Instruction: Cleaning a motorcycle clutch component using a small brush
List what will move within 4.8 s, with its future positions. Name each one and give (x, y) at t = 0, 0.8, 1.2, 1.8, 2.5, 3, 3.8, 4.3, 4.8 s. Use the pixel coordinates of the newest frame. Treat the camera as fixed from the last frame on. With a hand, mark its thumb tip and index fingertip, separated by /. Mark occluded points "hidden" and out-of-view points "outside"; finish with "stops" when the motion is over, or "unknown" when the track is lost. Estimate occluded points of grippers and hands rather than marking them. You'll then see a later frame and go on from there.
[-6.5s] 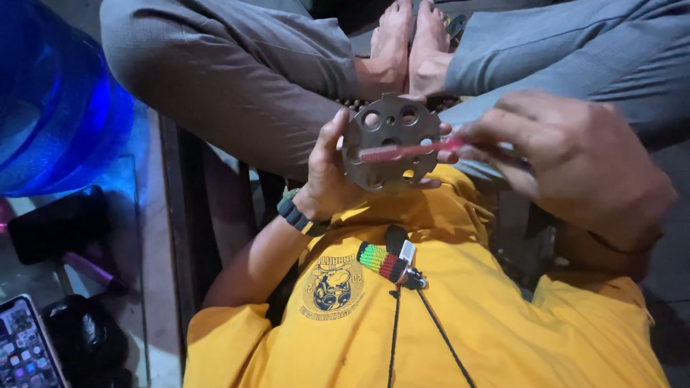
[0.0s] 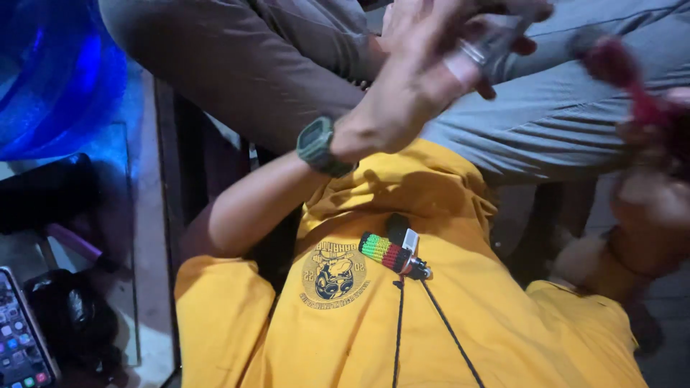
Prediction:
round metal clutch plate with holes: (491, 45) (404, 85) (405, 87) (405, 91) (409, 94) (407, 93) (409, 99) (405, 96) (410, 106)
red toothbrush: (638, 95) (451, 96) (435, 110) (432, 114) (434, 113) (445, 100) (459, 96) (445, 99) (441, 103)
left hand: (493, 55)/(517, 7) (367, 54)/(430, 44) (368, 51)/(424, 54) (367, 57)/(438, 56) (367, 61)/(446, 65) (367, 58)/(443, 64) (374, 65)/(433, 50) (366, 65)/(425, 58) (379, 76)/(441, 70)
right hand: (618, 127)/(654, 149) (469, 118)/(474, 110) (454, 132)/(459, 121) (446, 139)/(451, 123) (447, 141)/(452, 121) (463, 126)/(468, 120) (470, 120)/(475, 105) (469, 133)/(458, 99) (462, 140)/(456, 106)

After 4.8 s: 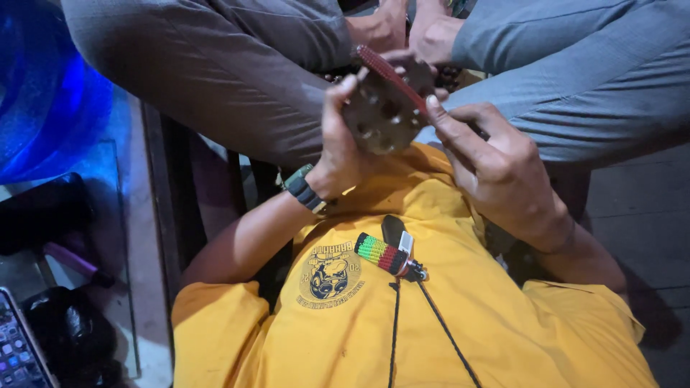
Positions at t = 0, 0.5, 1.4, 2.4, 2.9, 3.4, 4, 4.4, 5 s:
round metal clutch plate with holes: (387, 105) (383, 96) (399, 112) (387, 104) (386, 103) (401, 114) (377, 96) stops
red toothbrush: (416, 100) (415, 99) (424, 95) (425, 95) (422, 98) (432, 97) (415, 103) (431, 87) (421, 100)
left hand: (354, 77)/(415, 67) (339, 68)/(393, 46) (364, 88)/(427, 85) (349, 77)/(403, 57) (346, 74)/(403, 67) (365, 82)/(413, 74) (337, 62)/(410, 54) stops
right hand: (441, 136)/(431, 102) (441, 134)/(430, 102) (449, 129)/(441, 105) (446, 127)/(435, 94) (441, 133)/(434, 101) (450, 124)/(446, 94) (445, 133)/(429, 100) (457, 115)/(445, 86) (446, 126)/(437, 97)

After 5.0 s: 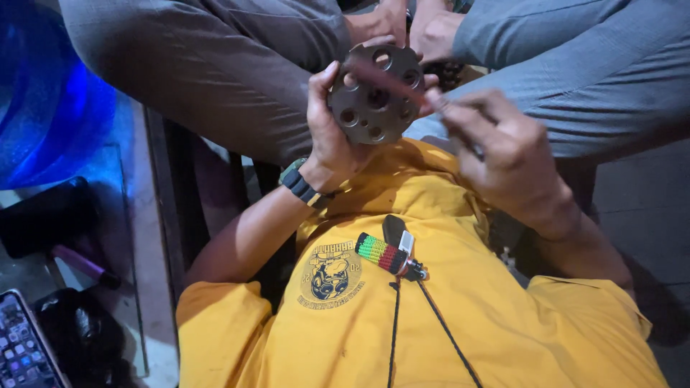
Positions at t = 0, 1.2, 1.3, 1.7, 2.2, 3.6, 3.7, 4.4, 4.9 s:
red toothbrush: (418, 98) (427, 89) (426, 90) (408, 113) (427, 95) (418, 99) (436, 83) (436, 84) (418, 98)
right hand: (444, 124)/(435, 95) (461, 119)/(444, 88) (457, 122)/(443, 94) (439, 137)/(418, 111) (454, 119)/(441, 97) (444, 125)/(434, 101) (464, 108)/(449, 80) (466, 113)/(451, 85) (448, 128)/(441, 105)

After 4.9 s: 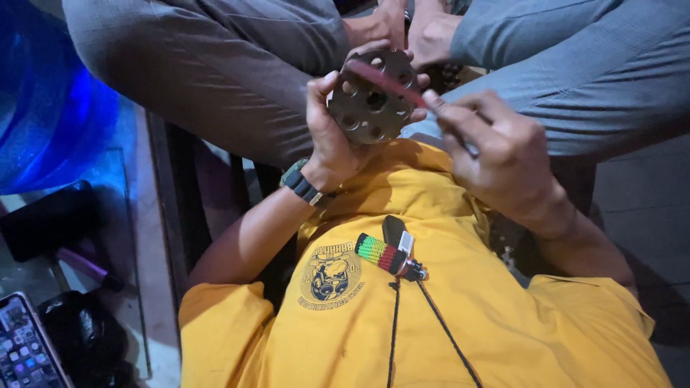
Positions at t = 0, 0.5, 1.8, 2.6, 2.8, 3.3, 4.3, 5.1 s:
round metal clutch plate with holes: (374, 97) (372, 95) (372, 98) (377, 97) (380, 98) (387, 100) (392, 104) (397, 106)
red toothbrush: (415, 99) (411, 101) (411, 102) (420, 99) (413, 105) (429, 92) (426, 102) (427, 117)
left hand: (335, 71)/(400, 57) (333, 72)/(397, 54) (332, 69)/(388, 47) (338, 66)/(408, 60) (344, 68)/(402, 55) (352, 62)/(409, 52) (356, 66)/(417, 64) (364, 55)/(438, 80)
right hand: (445, 128)/(438, 106) (440, 128)/(431, 108) (436, 127)/(430, 110) (440, 116)/(435, 96) (437, 125)/(427, 104) (452, 111)/(444, 95) (443, 123)/(442, 101) (459, 135)/(439, 111)

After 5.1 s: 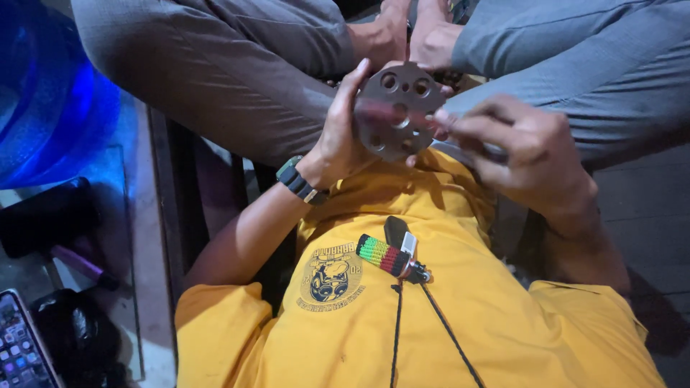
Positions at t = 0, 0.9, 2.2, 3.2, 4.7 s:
round metal clutch plate with holes: (399, 111) (395, 110) (385, 107) (377, 98) (358, 80)
red toothbrush: (428, 122) (431, 122) (446, 98) (427, 120) (413, 125)
left hand: (367, 60)/(440, 87) (361, 60)/(425, 71) (351, 57)/(421, 58) (339, 52)/(404, 47) (310, 51)/(380, 31)
right hand: (459, 141)/(440, 117) (460, 144)/(445, 118) (465, 112)/(462, 99) (446, 145)/(436, 118) (432, 152)/(429, 127)

